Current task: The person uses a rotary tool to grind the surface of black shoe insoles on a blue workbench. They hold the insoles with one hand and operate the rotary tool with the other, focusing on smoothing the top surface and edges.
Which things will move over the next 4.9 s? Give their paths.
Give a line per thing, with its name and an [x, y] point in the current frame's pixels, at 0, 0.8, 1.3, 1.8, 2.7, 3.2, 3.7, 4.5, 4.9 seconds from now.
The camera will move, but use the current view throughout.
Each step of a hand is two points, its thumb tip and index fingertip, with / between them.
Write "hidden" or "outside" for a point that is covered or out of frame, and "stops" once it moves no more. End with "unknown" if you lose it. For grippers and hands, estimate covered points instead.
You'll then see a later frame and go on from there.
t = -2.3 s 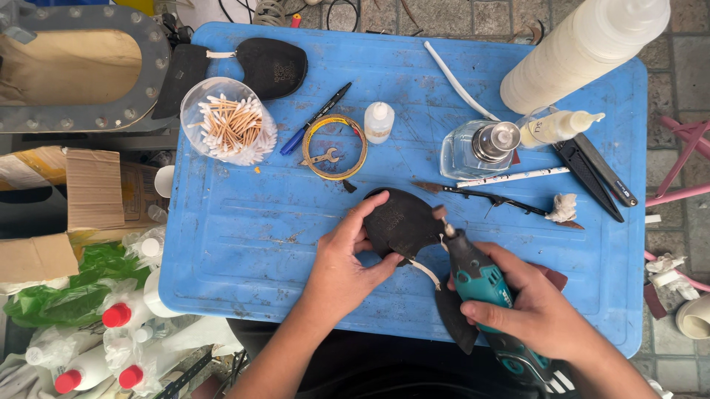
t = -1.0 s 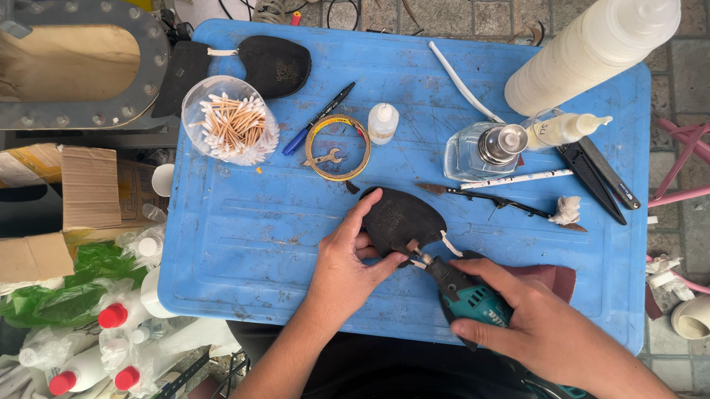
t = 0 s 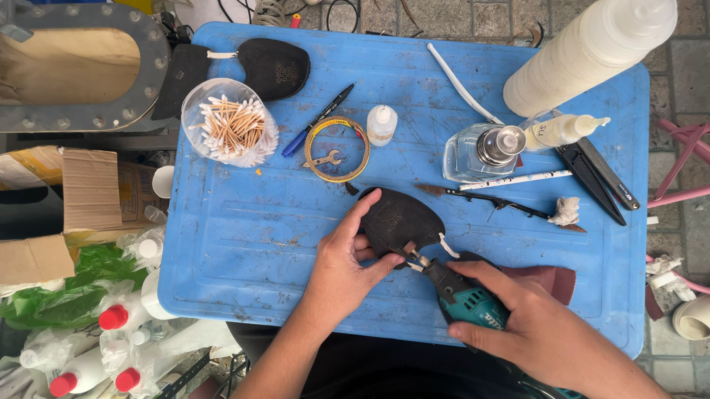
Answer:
teal rotary tool: [469, 301] [484, 296] [494, 306] [494, 303] [503, 293] [489, 305] [525, 318] [468, 287] [465, 290]
black two-piece insole with white straps: [402, 224] [404, 232] [395, 251] [383, 293] [325, 272] [387, 280] [407, 243] [382, 267] [380, 268]
left hand: [400, 257]/[376, 190] [402, 264]/[382, 198] [373, 247]/[370, 207] [391, 276]/[389, 265] [320, 244]/[315, 224] [391, 249]/[394, 241] [407, 247]/[416, 217] [383, 231]/[374, 201] [388, 233]/[378, 206]
right hand: [442, 330]/[438, 264] [473, 331]/[464, 265] [479, 340]/[474, 275] [480, 336]/[472, 268] [489, 321]/[485, 264] [473, 338]/[469, 271] [508, 359]/[498, 284] [455, 317]/[452, 253] [455, 318]/[451, 255]

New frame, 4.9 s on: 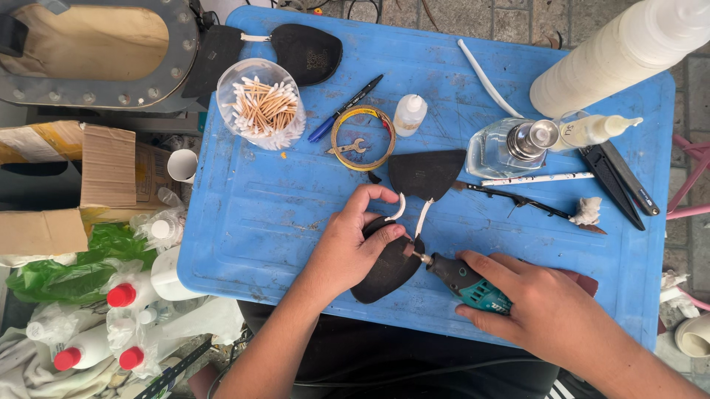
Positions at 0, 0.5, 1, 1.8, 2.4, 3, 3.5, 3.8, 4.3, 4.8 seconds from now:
teal rotary tool: [475, 289] [475, 288] [474, 294] [473, 294] [475, 293] [478, 290] [500, 296] [492, 297] [485, 297] [477, 305]
left hand: [402, 227]/[394, 200] [402, 230]/[388, 207] [400, 228]/[384, 210] [402, 229]/[379, 215] [403, 229]/[377, 217] [405, 228]/[376, 218] [404, 248]/[394, 203] [410, 237]/[400, 202] [408, 237]/[393, 211] [407, 237]/[387, 215]
right hand: [464, 316]/[463, 254] [466, 314]/[468, 254] [463, 322]/[460, 261] [465, 321]/[461, 262] [466, 321]/[462, 260] [469, 318]/[468, 259] [488, 324]/[487, 258] [486, 328]/[480, 263] [482, 326]/[479, 264] [471, 328]/[466, 269]

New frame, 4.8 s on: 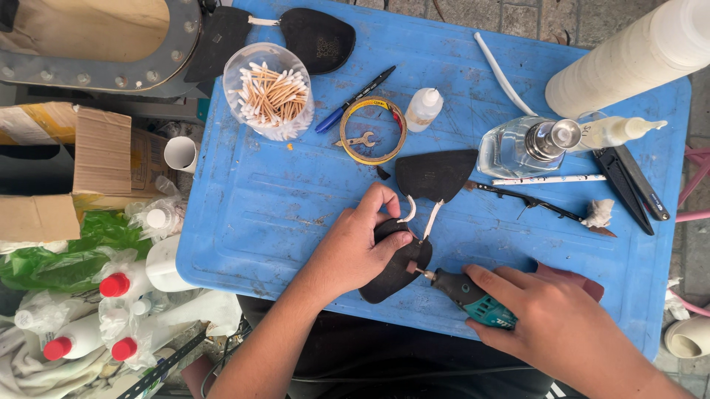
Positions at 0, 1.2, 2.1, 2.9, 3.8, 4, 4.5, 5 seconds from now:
teal rotary tool: [479, 305] [499, 306] [523, 282] [510, 288] [489, 302] [475, 310] [473, 317] [476, 312]
black two-piece insole with white straps: [401, 262] [392, 245] [408, 197] [369, 243] [406, 234] stops
thin black stick tool with brown tips: [532, 202] [532, 202] [532, 203] [530, 218] stops
left hand: [411, 235]/[392, 212] [395, 270]/[366, 216] [380, 259]/[379, 190] [350, 261]/[332, 216] [372, 256]/[395, 218] [381, 279]/[395, 216] [390, 281]/[400, 219] [390, 282]/[405, 222]
right hand: [473, 328]/[469, 269] [480, 337]/[484, 271] [508, 309]/[517, 252] [491, 318]/[495, 259] [475, 342]/[465, 258] [473, 355]/[457, 276] [471, 362]/[450, 280] [478, 352]/[453, 276]

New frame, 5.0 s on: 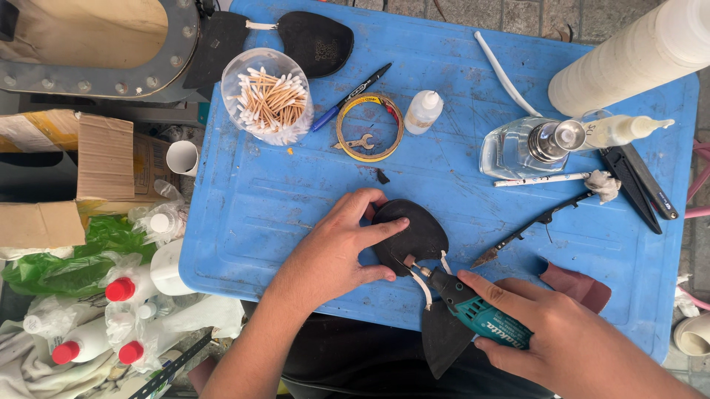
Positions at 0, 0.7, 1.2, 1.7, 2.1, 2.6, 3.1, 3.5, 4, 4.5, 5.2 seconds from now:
teal rotary tool: [480, 314] [482, 313] [465, 301] [478, 315] [479, 317] [474, 309] [471, 296] [508, 308] [499, 306] [506, 299] [470, 284]
black two-piece insole with white straps: [410, 239] [413, 240] [414, 238] [413, 239] [414, 239] [413, 240] [413, 237] [416, 242] [428, 259] [408, 238] [421, 231]
left hand: [394, 284]/[408, 224] [400, 279]/[409, 224] [397, 281]/[407, 222] [396, 283]/[408, 223] [397, 284]/[409, 223] [398, 285]/[408, 222] [392, 276]/[407, 218] [388, 227]/[424, 214] [421, 289]/[390, 245] [379, 240]/[384, 215] [410, 263]/[388, 227]
right hand: [484, 353]/[457, 277] [480, 354]/[453, 276] [470, 345]/[447, 265] [480, 351]/[454, 277] [486, 359]/[456, 281] [477, 354]/[451, 272] [474, 339]/[455, 257] [511, 355]/[496, 275] [491, 341]/[470, 257] [504, 337]/[493, 255] [463, 323]/[456, 244]

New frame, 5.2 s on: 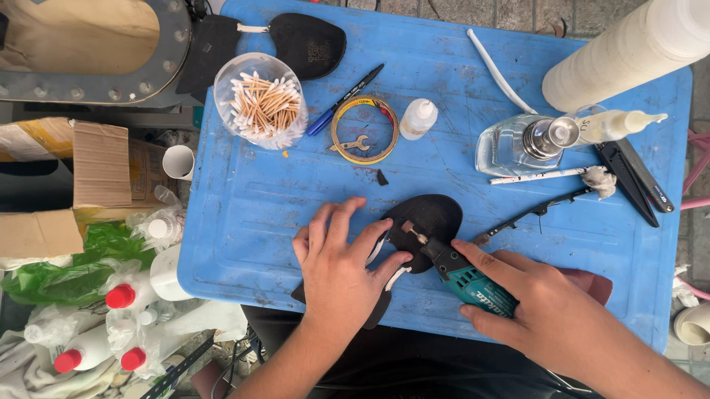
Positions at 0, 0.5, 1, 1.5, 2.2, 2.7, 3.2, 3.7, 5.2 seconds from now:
teal rotary tool: [469, 280] [462, 277] [460, 274] [458, 276] [455, 282] [455, 282] [452, 284] [452, 283] [453, 277]
right hand: [464, 320]/[454, 242] [458, 315]/[447, 237] [455, 312]/[442, 232] [458, 316]/[442, 235] [458, 319]/[434, 241] stops

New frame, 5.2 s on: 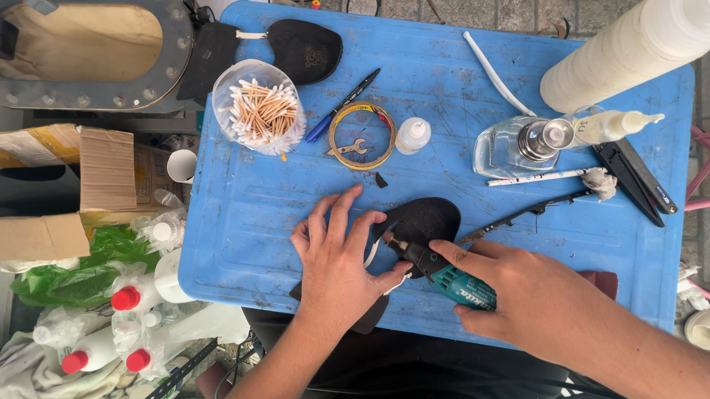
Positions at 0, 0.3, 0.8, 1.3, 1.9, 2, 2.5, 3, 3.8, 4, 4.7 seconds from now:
teal rotary tool: [454, 279] [453, 282] [468, 287] [483, 293] [511, 290] [511, 293] [489, 299] [467, 291] [476, 303] [477, 295] [475, 292]
black two-piece insole with white straps: [419, 229] [418, 230] [418, 231] [413, 244] [430, 225] [430, 225] [426, 245] stops
left hand: [406, 274]/[380, 224] [405, 274]/[379, 223] [406, 271]/[378, 223] [403, 264]/[382, 239] [421, 289]/[391, 227] [391, 250]/[382, 197] [401, 294]/[415, 209] [407, 284]/[410, 203] stops
right hand: [466, 317]/[434, 244] [463, 320]/[435, 247] [462, 324]/[445, 246] [477, 330]/[464, 247] [503, 333]/[499, 246] [497, 334]/[492, 245] [487, 336]/[473, 257] [467, 330]/[447, 251] [471, 334]/[452, 257] [471, 329]/[456, 254] [468, 326]/[450, 247]

